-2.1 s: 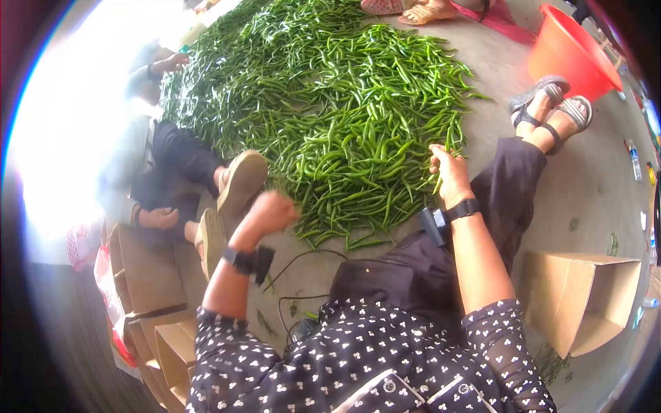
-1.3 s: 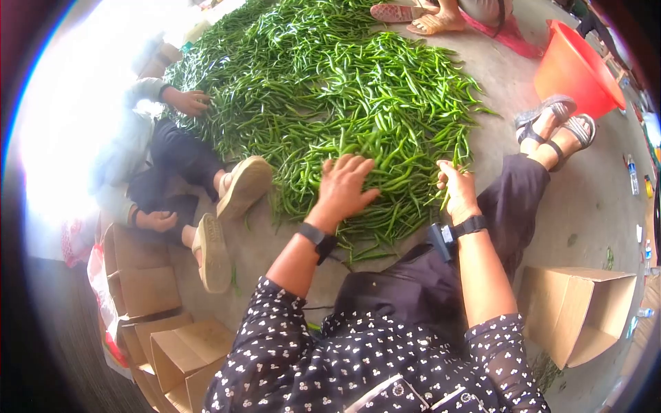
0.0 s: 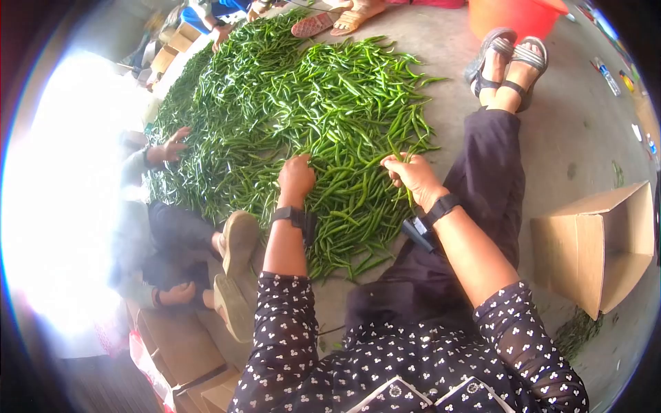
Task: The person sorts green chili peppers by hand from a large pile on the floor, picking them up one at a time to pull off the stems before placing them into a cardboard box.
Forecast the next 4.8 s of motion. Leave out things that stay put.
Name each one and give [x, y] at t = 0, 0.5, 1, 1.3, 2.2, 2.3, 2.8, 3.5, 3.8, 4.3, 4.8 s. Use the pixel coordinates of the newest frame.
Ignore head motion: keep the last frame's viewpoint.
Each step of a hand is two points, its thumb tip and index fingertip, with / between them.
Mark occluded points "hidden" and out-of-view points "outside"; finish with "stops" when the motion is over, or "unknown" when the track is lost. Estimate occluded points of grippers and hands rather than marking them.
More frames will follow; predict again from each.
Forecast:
long green chili pepper: hidden [384, 160] [385, 164] [381, 168] [350, 170] [323, 173] hidden hidden hidden hidden hidden
handful of green chilies: hidden hidden hidden hidden hidden hidden [354, 193] [347, 177] [263, 161] hidden hidden
left hand: [308, 163]/[308, 157] [373, 182]/[368, 180] [373, 188]/[368, 190] [359, 192]/[357, 200] [341, 195]/[337, 185] [321, 197]/[315, 185] [375, 232]/[379, 185] [346, 202]/[351, 174] [270, 170]/[261, 147] [310, 190]/[310, 173] [292, 218]/[282, 196]
right hand: [385, 162]/[385, 164] [379, 166]/[379, 169] [375, 169]/[373, 169] [375, 166]/[379, 168] [372, 170]/[380, 173] [380, 159]/[387, 164] [405, 144]/[395, 154] stops

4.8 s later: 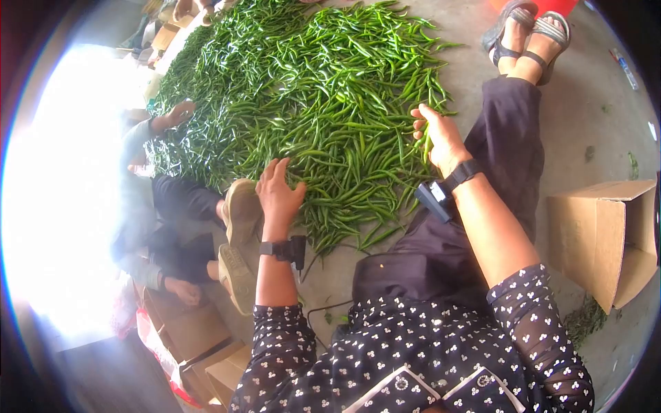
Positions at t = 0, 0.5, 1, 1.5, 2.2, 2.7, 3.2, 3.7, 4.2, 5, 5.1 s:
small bunch of green chilies: [426, 139] [426, 139] [425, 139] [425, 140] [398, 149] [391, 154] [394, 149] [415, 126] stops
left hand: [298, 183]/[287, 160] [320, 181]/[319, 171] [298, 169]/[293, 163] [321, 192]/[320, 188] [346, 134]/[348, 129] [342, 137]/[339, 132] [243, 207]/[238, 200] [321, 194]/[316, 182] [371, 107]/[368, 86] [331, 145]/[320, 140] [318, 151]/[309, 148]
right hand: [421, 107]/[414, 115] [421, 107]/[414, 114] [420, 107]/[412, 116] [415, 108]/[410, 115] [378, 157]/[381, 155] [377, 171]/[381, 169] [380, 157]/[386, 157] [421, 96]/[396, 108] [424, 92]/[396, 102] [410, 101]/[397, 102] [410, 101]/[397, 103]

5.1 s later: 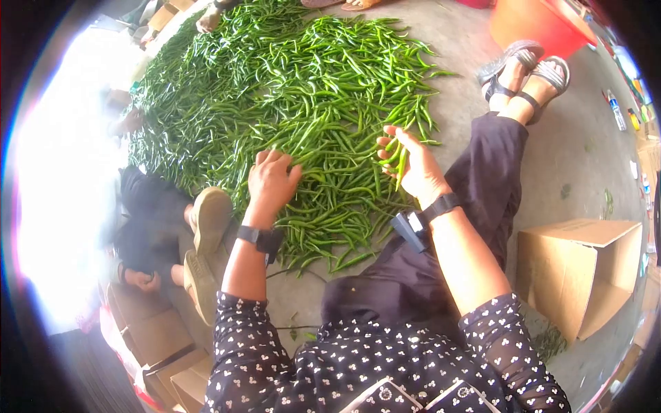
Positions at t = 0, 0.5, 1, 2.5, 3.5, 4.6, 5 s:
small bunch of green chilies: [398, 157] [387, 161] [388, 139] [414, 149] [418, 156] [402, 157] [397, 158]
left hand: [299, 168]/[290, 163] [256, 183]/[250, 170] [357, 169]/[358, 155] [398, 191]/[385, 188] [374, 180]/[368, 172] [350, 141]/[334, 98] [331, 139]/[326, 106]
right hand: [401, 131]/[387, 130] [387, 134]/[371, 134] [403, 123]/[382, 123] [410, 134]/[408, 133] [417, 133]/[415, 134] [390, 147]/[389, 149] [387, 146]/[387, 147]

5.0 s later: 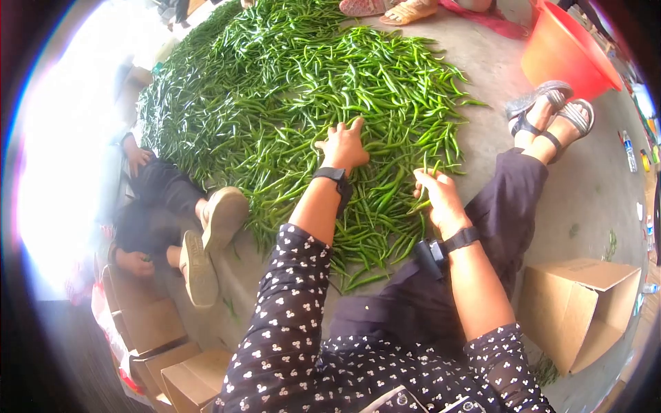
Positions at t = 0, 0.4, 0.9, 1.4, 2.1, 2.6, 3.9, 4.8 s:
small bunch of green chilies: [426, 186] [429, 188] [428, 188] [430, 181] [423, 171] [427, 179] [456, 157] [455, 166]
handful of green chilies: [349, 132] [324, 127] [224, 135] hidden hidden hidden hidden hidden
handful of green chilies: hidden hidden hidden hidden [359, 96] [324, 110] hidden hidden
left hand: [360, 155]/[359, 121] [325, 147]/[313, 124] [232, 134]/[219, 132] [366, 100]/[343, 69] [367, 121]/[368, 98] [333, 128]/[331, 112] unknown
right hand: [417, 172]/[416, 173] [423, 174]/[421, 174] [423, 173]/[421, 174] [421, 169]/[417, 169] [414, 163]/[412, 163] [420, 170]/[418, 171] [449, 152]/[446, 150] [446, 160]/[445, 160]

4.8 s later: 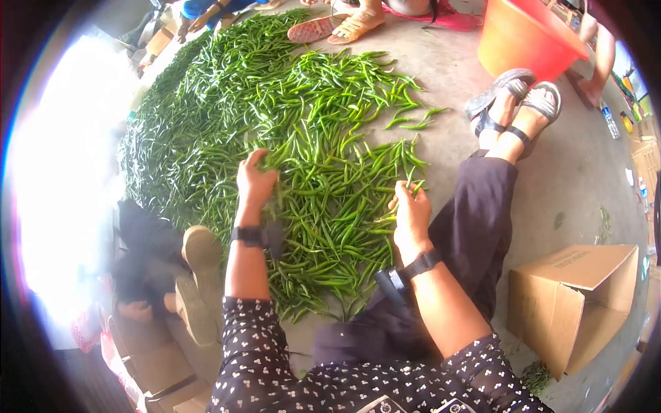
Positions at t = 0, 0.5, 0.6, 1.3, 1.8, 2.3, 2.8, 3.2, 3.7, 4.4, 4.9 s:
small bunch of green chilies: [409, 189] [408, 194] [408, 190] [405, 188] [423, 190] [412, 196] [382, 221] [376, 225] [380, 226] [396, 215] [396, 215]
green chili pepper: hidden hidden hidden hidden hidden hidden [249, 192] [328, 209] [360, 221] hidden hidden
left hand: [272, 172]/[265, 151] [346, 146]/[347, 134] [356, 138]/[357, 126] [363, 137]/[358, 137] [404, 198]/[412, 172] [362, 194]/[372, 173] [256, 201]/[254, 195] [332, 222]/[333, 217] [362, 228]/[362, 221] [369, 261]/[377, 248] [325, 207]/[322, 198]
right hand: [398, 184]/[398, 184] [399, 191]/[398, 189] [398, 189]/[397, 188] [394, 185]/[393, 185] [418, 181]/[417, 183] [409, 186]/[408, 187] [373, 206]/[374, 208] [365, 212]/[361, 209] [362, 215]/[361, 214] [400, 188]/[397, 193] [395, 190]/[393, 192]

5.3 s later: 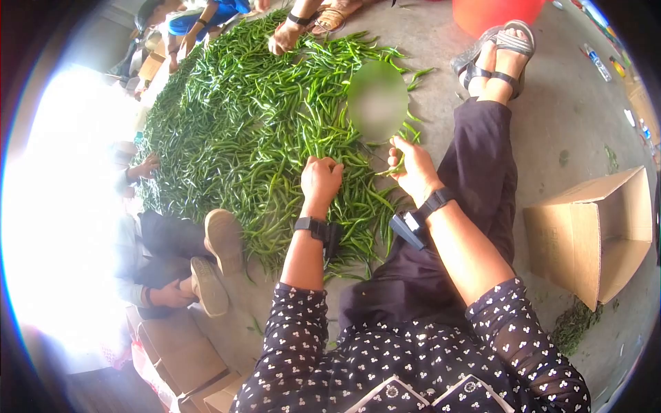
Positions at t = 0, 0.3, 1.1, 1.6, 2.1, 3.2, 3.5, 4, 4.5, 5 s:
handful of green chilies: hidden hidden [324, 136] [271, 147] hidden hidden hidden hidden hidden hidden
handful of green chilies: hidden hidden hidden hidden hidden hidden [372, 195] [350, 173] hidden hidden
left hand: [339, 166]/[333, 167] [350, 136]/[346, 139] [347, 161]/[334, 127] [282, 161]/[269, 139] [372, 133]/[371, 130] [392, 214]/[390, 176] [381, 236]/[394, 203] [350, 202]/[357, 183] [268, 175]/[247, 151] [285, 196]/[281, 172]

